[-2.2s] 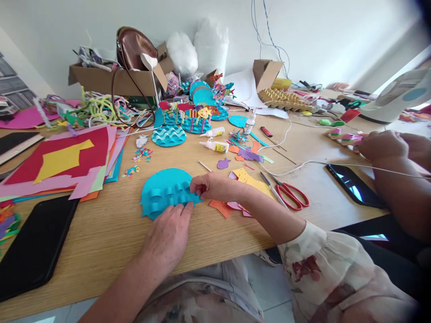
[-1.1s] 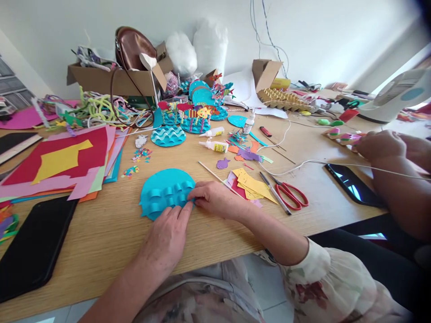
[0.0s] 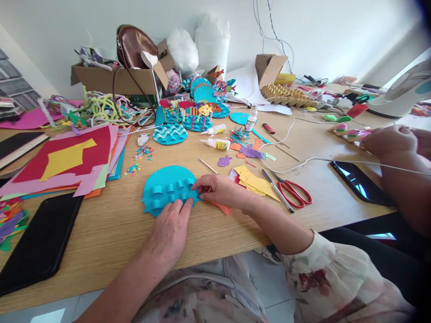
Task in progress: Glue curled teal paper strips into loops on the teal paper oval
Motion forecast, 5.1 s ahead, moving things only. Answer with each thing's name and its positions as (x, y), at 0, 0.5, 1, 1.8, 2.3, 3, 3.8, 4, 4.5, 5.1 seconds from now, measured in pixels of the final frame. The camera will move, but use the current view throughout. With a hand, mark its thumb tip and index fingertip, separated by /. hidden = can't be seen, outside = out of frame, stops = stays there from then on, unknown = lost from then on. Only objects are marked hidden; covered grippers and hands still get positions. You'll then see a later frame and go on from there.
right hand: (203, 197)/(192, 194) (208, 194)/(202, 196) (206, 194)/(198, 193) (200, 193)/(195, 195) (198, 194)/(194, 195) (199, 193)/(196, 196) (200, 194)/(198, 194) (201, 194)/(198, 194) (199, 194)/(198, 194) (197, 193)/(191, 188)

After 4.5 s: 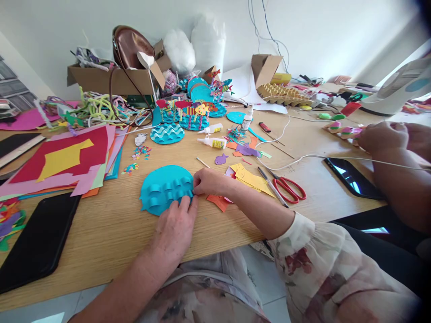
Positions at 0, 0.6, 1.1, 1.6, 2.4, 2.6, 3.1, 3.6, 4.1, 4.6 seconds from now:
right hand: (196, 192)/(195, 192) (194, 191)/(188, 186) (198, 192)/(196, 192) (199, 193)/(196, 194) (196, 193)/(194, 194) (196, 194)/(194, 194) (194, 194)/(194, 192) (195, 189)/(194, 190) (200, 200)/(192, 204) (199, 200)/(191, 201)

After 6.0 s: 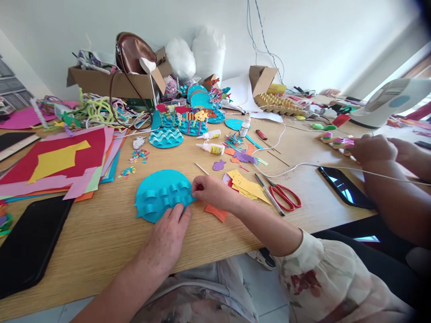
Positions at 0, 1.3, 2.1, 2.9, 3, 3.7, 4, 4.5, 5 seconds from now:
teal paper strip: (183, 200) (182, 209) (179, 209) hidden hidden (172, 213) (173, 213) (175, 212) (176, 207)
white glue bottle with yellow label: (213, 148) (212, 147) (229, 161) (230, 204) (232, 204) (231, 212) (214, 208) (198, 202) (197, 201)
left hand: (177, 219)/(190, 209) (180, 196)/(183, 200) (168, 221)/(174, 224) (188, 212)/(194, 217) (188, 211)/(189, 218) (156, 224)/(163, 222) (159, 225)/(169, 222) (172, 225)/(172, 222) (178, 218)/(173, 222)
right hand: (194, 195)/(194, 196) (214, 157)/(213, 153) (229, 172)/(227, 167) (231, 214)/(226, 206) (233, 214)/(228, 207) (232, 223)/(227, 212) (216, 212)/(209, 207) (195, 207)/(195, 208) (196, 205)/(192, 205)

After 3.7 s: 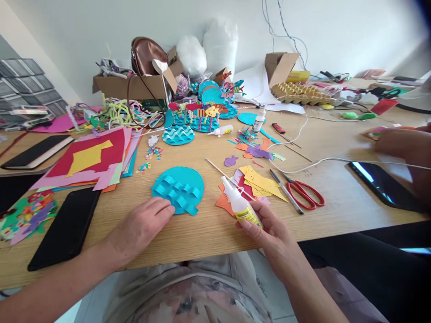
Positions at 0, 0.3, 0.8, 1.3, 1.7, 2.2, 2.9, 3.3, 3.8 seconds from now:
white glue bottle with yellow label: (241, 206) (223, 202) (207, 195) (206, 194) (219, 201) (218, 226) (214, 228) (212, 227) (217, 225)
left hand: (168, 215)/(175, 214) (172, 216)/(181, 214) (184, 217)/(184, 214) (189, 210)/(185, 215) (186, 208)/(184, 213) stops
right hand: (242, 217)/(238, 206) (225, 205)/(219, 201) (205, 200)/(205, 201) (206, 199)/(202, 198) (219, 210)/(219, 208) (218, 235)/(219, 225) (218, 239)/(213, 223) (214, 237)/(210, 216) (220, 233)/(215, 214)

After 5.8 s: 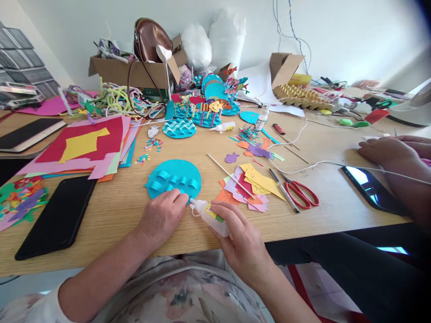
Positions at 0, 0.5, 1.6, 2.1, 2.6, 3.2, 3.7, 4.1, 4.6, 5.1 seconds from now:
white glue bottle with yellow label: (212, 217) (222, 200) (202, 196) (210, 199) (217, 214) (213, 213) (217, 212) (212, 215) (213, 213) (211, 206)
right hand: (224, 229)/(210, 209) (220, 207)/(225, 193) (199, 202)/(197, 170) (209, 204)/(212, 180) (218, 222)/(220, 210) (219, 226)/(211, 211) (226, 226)/(213, 213) (222, 226)/(206, 219) (221, 225)/(204, 218) (222, 218)/(206, 206)

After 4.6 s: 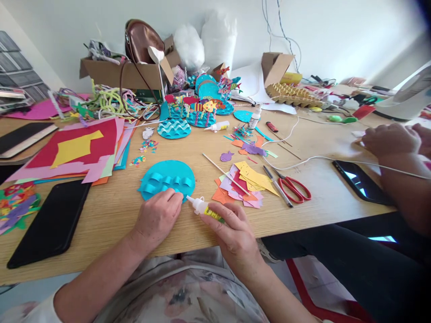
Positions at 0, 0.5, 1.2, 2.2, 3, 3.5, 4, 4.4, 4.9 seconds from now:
white glue bottle with yellow label: (209, 211) (206, 205) (247, 154) (226, 151) stops
left hand: (180, 200)/(178, 204) (180, 200)/(179, 204) (180, 200)/(179, 205) (181, 202)/(180, 206) (176, 204)/(181, 200) (172, 211)/(185, 203) (174, 211)/(186, 202) stops
right hand: (217, 223)/(200, 217) (218, 216)/(202, 205) (255, 154)/(249, 154) (193, 193)/(198, 198) (189, 200)/(190, 201) (186, 200)/(189, 200) (187, 198)/(189, 201) (187, 199)/(189, 202) (190, 195)/(188, 196)

